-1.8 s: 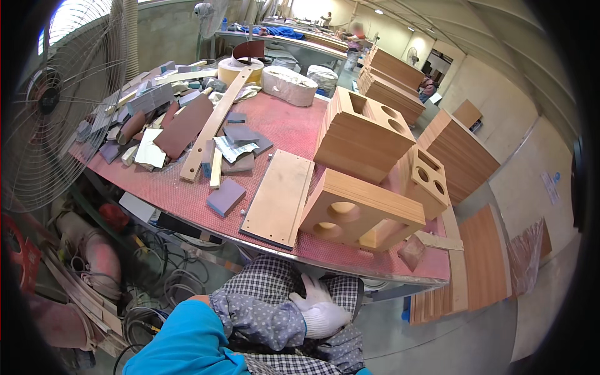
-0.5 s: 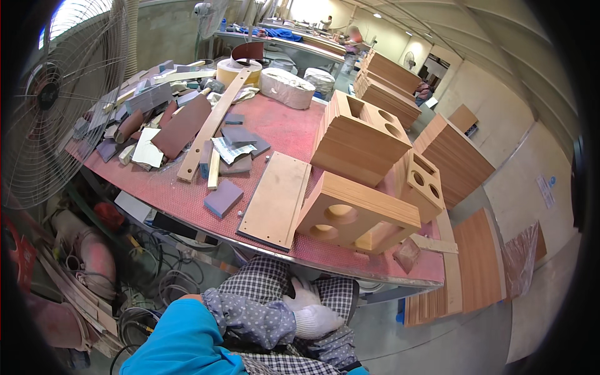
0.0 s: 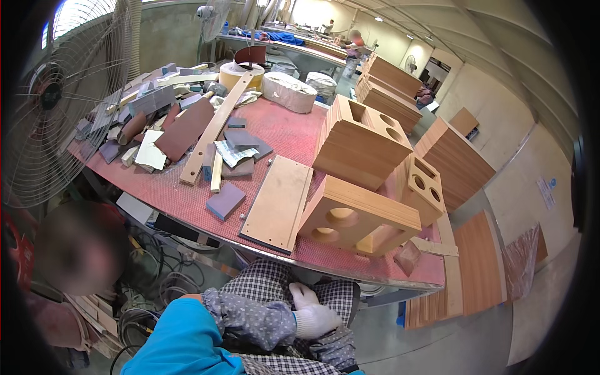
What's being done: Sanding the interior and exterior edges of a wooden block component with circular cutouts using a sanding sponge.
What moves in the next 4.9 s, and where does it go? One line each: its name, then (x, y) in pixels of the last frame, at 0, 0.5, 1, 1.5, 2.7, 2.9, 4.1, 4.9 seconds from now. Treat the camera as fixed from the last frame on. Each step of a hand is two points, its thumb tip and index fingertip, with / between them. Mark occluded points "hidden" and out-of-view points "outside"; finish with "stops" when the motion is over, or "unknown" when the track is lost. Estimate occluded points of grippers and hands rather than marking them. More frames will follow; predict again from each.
left hand: (323, 296)/(320, 288) (307, 307)/(307, 298) (331, 319)/(327, 314) (333, 317)/(330, 308) (325, 318)/(311, 320) (337, 310)/(328, 315) (319, 318)/(326, 311) (343, 299)/(330, 305)
right hand: (292, 285)/(294, 285) (303, 276)/(300, 279) (311, 274)/(302, 279) (324, 272)/(311, 275) (314, 275)/(308, 278) (308, 306)/(302, 309) (358, 267)/(346, 261) (381, 265)/(362, 256)

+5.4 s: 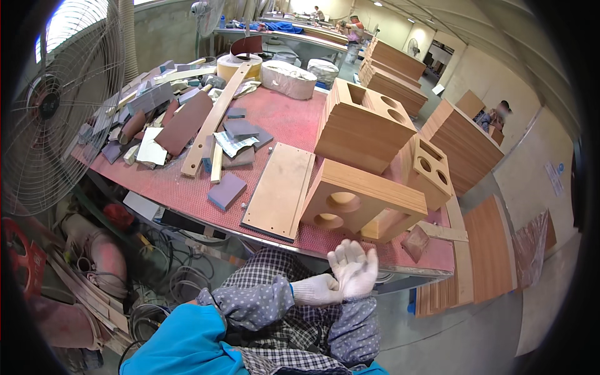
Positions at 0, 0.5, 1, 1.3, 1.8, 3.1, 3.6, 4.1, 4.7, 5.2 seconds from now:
folded reddish-brown sandpaper piece: (415, 243) (415, 243) (415, 243) (416, 241) (414, 236) (372, 246) (361, 237) (359, 229) (369, 234) (361, 226)
left hand: (345, 296)/(330, 303) (356, 257)/(350, 250) (353, 208)/(362, 167) (351, 207)/(358, 173) (351, 208)/(357, 173) (350, 208)/(355, 173) (353, 206)/(359, 174) (345, 203)/(356, 171) (349, 206)/(357, 173) (341, 203)/(353, 171)
right hand: (376, 250)/(356, 244) (363, 262)/(358, 267) (400, 268)/(416, 263) (406, 250)/(424, 251) (401, 247)/(425, 239) (364, 259)/(377, 241) (353, 241)/(360, 230) (347, 238)/(356, 219) (350, 248)/(361, 228) (345, 242)/(351, 226)

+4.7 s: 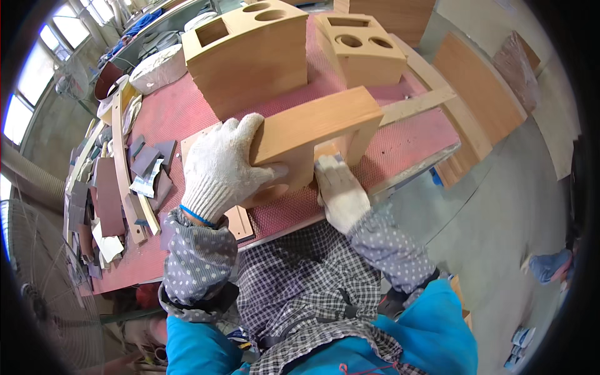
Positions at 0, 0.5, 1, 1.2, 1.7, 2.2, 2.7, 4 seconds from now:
folded reddish-brown sandpaper piece: (326, 172) (314, 162) (313, 166) (319, 166) (312, 163) (319, 166) (327, 177) (319, 158)
left hand: (272, 167)/(254, 124) (263, 171)/(249, 125) (264, 172)/(250, 124) (262, 171)/(250, 123) (263, 168)/(249, 120) (266, 168)/(250, 123) (263, 169)/(248, 122) (239, 147)/(237, 109)
right hand: (321, 190)/(318, 162) (315, 184)/(310, 162) (316, 183)/(312, 160) (318, 184)/(316, 161) (313, 180)/(310, 156) (321, 188)/(311, 161) (321, 196)/(316, 177) (308, 181)/(308, 173)

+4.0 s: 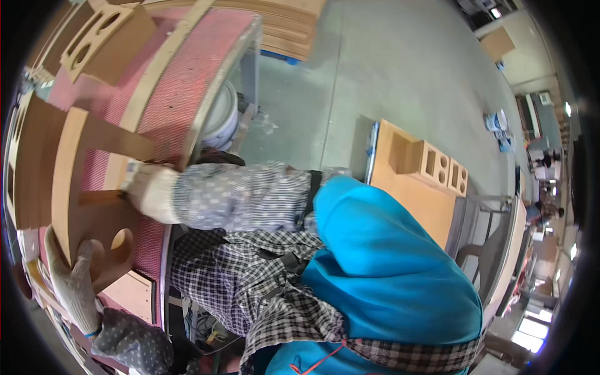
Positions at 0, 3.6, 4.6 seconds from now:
left hand: (77, 247)/(53, 223) (70, 266)/(43, 244) (93, 249)/(58, 232)
right hand: (144, 201)/(138, 194) (136, 225)/(128, 219) (153, 198)/(130, 184)

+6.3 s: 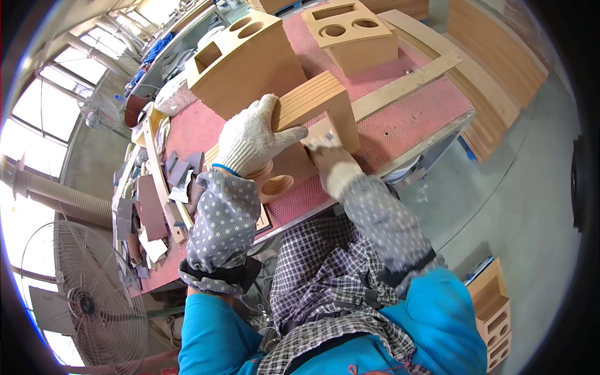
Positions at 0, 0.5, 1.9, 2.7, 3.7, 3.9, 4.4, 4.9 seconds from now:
folded reddish-brown sandpaper piece: (319, 150) (331, 158) (322, 157) (318, 156) (327, 160) (324, 148) (324, 155) (315, 159)
left hand: (304, 132)/(277, 106) (310, 135)/(283, 108) (311, 139)/(284, 112) (311, 137)/(282, 110) (311, 135)/(284, 107) (309, 135)/(282, 108) (308, 134)/(281, 110) (289, 115)/(279, 108)
right hand: (324, 167)/(319, 159) (331, 172)/(325, 155) (328, 172)/(324, 156) (319, 160)/(317, 153) (322, 165)/(320, 147) (318, 151)/(315, 145) (316, 156)/(311, 146) (314, 165)/(309, 146)

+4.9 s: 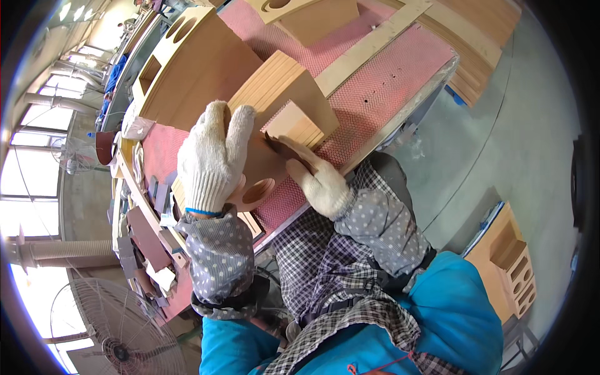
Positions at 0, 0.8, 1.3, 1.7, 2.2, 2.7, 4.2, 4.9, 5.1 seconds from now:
folded reddish-brown sandpaper piece: (286, 152) (280, 153) (266, 142) (265, 143) (272, 156) (275, 157) (288, 147) (280, 134) (296, 155)
right hand: (286, 159)/(276, 139) (264, 173)/(265, 130) (251, 154)/(250, 136) (254, 157)/(257, 144) (260, 167)/(261, 145) (275, 172)/(271, 136) (285, 151)/(279, 138) (277, 138)/(273, 126) (293, 160)/(287, 140)

